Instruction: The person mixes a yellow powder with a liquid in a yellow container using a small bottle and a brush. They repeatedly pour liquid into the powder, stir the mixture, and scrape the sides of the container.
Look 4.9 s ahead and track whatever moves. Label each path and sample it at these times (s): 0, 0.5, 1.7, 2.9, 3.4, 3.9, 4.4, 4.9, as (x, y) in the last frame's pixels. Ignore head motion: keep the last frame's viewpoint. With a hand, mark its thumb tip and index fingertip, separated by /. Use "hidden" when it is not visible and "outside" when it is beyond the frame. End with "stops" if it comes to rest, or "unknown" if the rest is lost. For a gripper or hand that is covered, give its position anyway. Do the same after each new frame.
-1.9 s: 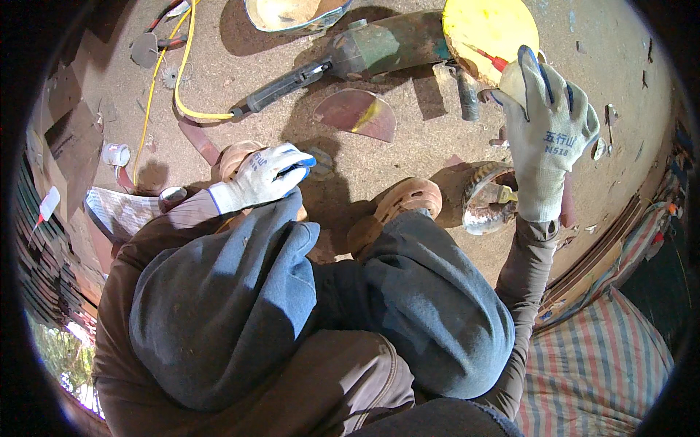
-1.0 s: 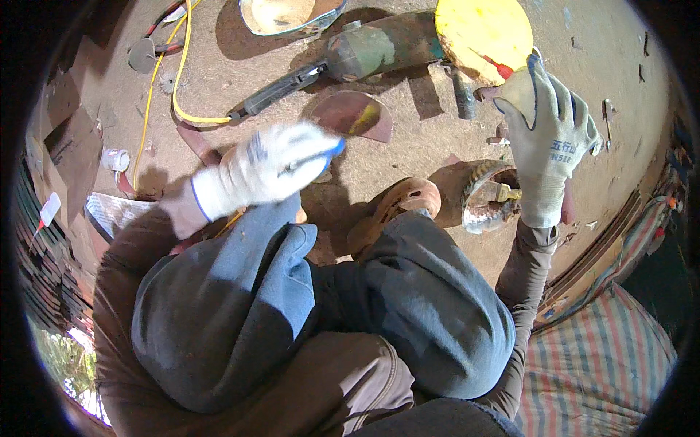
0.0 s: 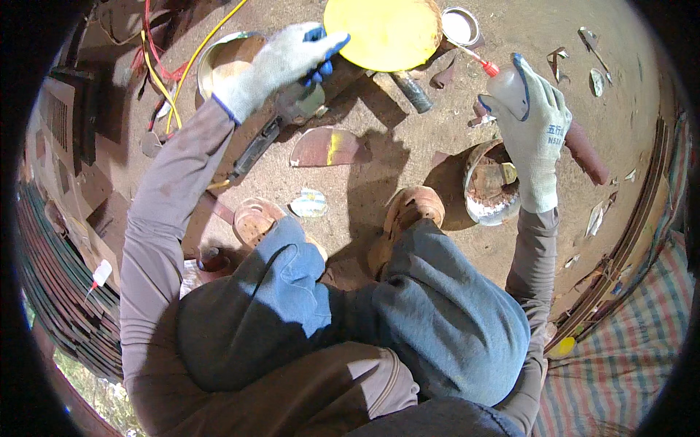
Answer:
translucent squeeze bottle with red nozzle: (510, 88) (499, 28) (488, 10) (508, 35) (491, 23) (504, 38) outside (481, 10)
left hand: (349, 38)/(332, 54) (348, 27)/(333, 24) (349, 30)/(335, 24) (351, 28)/(339, 20) (347, 29)/(335, 22) (347, 29)/(336, 23) (348, 31)/(336, 26) (347, 29)/(331, 28)
right hand: (490, 97)/(516, 58) (487, 41)/(505, 5) (484, 20)/outside (510, 46)/(509, 8) (493, 32)/outside (505, 48)/(504, 9) (468, 9)/outside (478, 18)/outside

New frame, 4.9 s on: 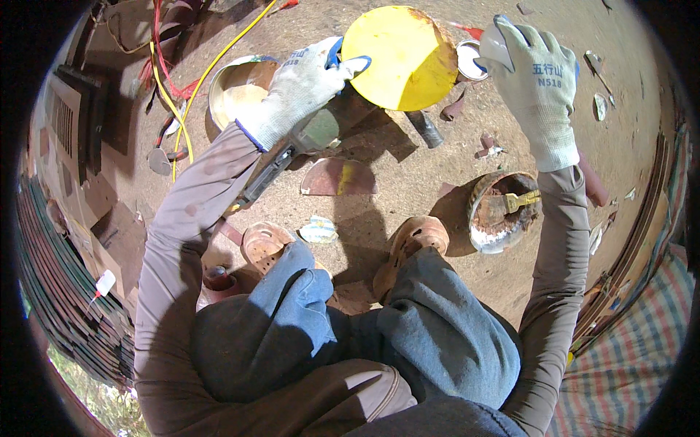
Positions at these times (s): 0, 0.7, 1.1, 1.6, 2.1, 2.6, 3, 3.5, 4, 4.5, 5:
translucent squeeze bottle with red nozzle: (497, 47) (512, 79) (518, 96) (517, 99) (515, 94) (511, 73) (494, 64) (471, 45) (504, 137) (494, 158) (500, 165)
left hand: (364, 62)/(347, 58) (362, 62)/(345, 55) (366, 62)/(353, 48) (366, 63)/(351, 54) (365, 63)/(349, 53) (368, 61)/(354, 46) (369, 60)/(357, 43) (365, 30)/(355, 12) outside (252, 92)/(246, 73) (275, 66)/(272, 60)
right hand: (493, 54)/(500, 19) (517, 89)/(519, 52) (517, 106)/(525, 70) (516, 110)/(524, 72) (516, 105)/(523, 67) (508, 86)/(518, 47) (488, 74)/(500, 38) (457, 57)/(481, 18) (492, 135)/(511, 116) (486, 153)/(500, 134) (486, 162)/(506, 143)

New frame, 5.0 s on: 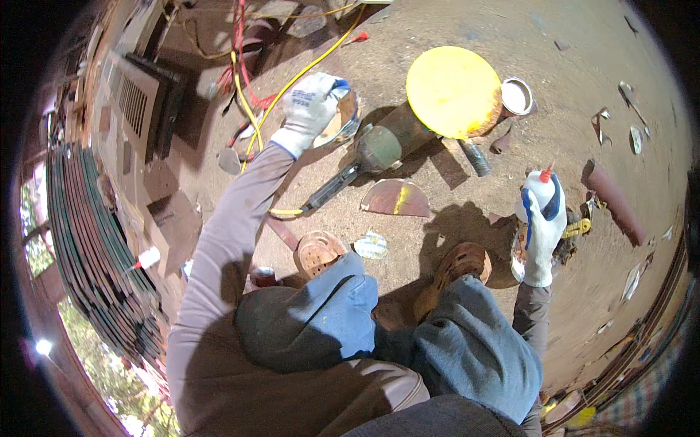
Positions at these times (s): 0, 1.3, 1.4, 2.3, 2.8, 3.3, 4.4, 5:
translucent squeeze bottle with red nozzle: (538, 193) (541, 189) (541, 189) (547, 183) (538, 113) (517, 96) (528, 93) (540, 110)
left hand: (344, 92)/(341, 87) (488, 109)/(473, 52) (486, 112)/(472, 53) (478, 109)/(485, 68) (422, 77)/(400, 36) (379, 104)/(367, 77) (386, 118)/(377, 95) (386, 111)/(379, 84)
right hand: (526, 190)/(545, 173) (530, 189)/(553, 170) (529, 189)/(553, 171) (536, 184)/(558, 163) (523, 123)/(545, 89) (509, 106)/(518, 72) (525, 101)/(532, 71) (538, 119)/(546, 89)

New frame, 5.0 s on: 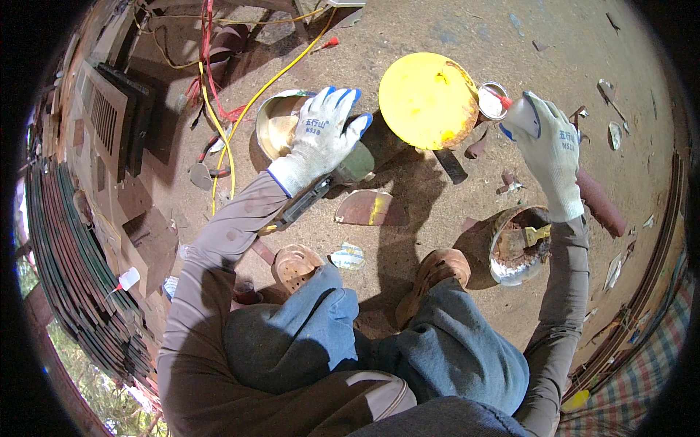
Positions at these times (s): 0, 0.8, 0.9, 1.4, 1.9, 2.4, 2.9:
translucent squeeze bottle with red nozzle: (522, 117) (521, 185) (520, 184) (506, 163) (510, 171) (505, 168) (505, 168)
left hand: (362, 120)/(356, 92) (418, 52)/(414, 45) (422, 52)/(417, 45) (383, 48)/(385, 47) (392, 65)/(394, 60) (394, 60)/(395, 56) (378, 50)/(378, 46)
right hand: (519, 125)/(528, 95) (512, 183)/(525, 161) (511, 183)/(524, 161) (500, 168)/(518, 148) (507, 184)/(525, 151) (538, 190)/(554, 162) (523, 199)/(536, 171)

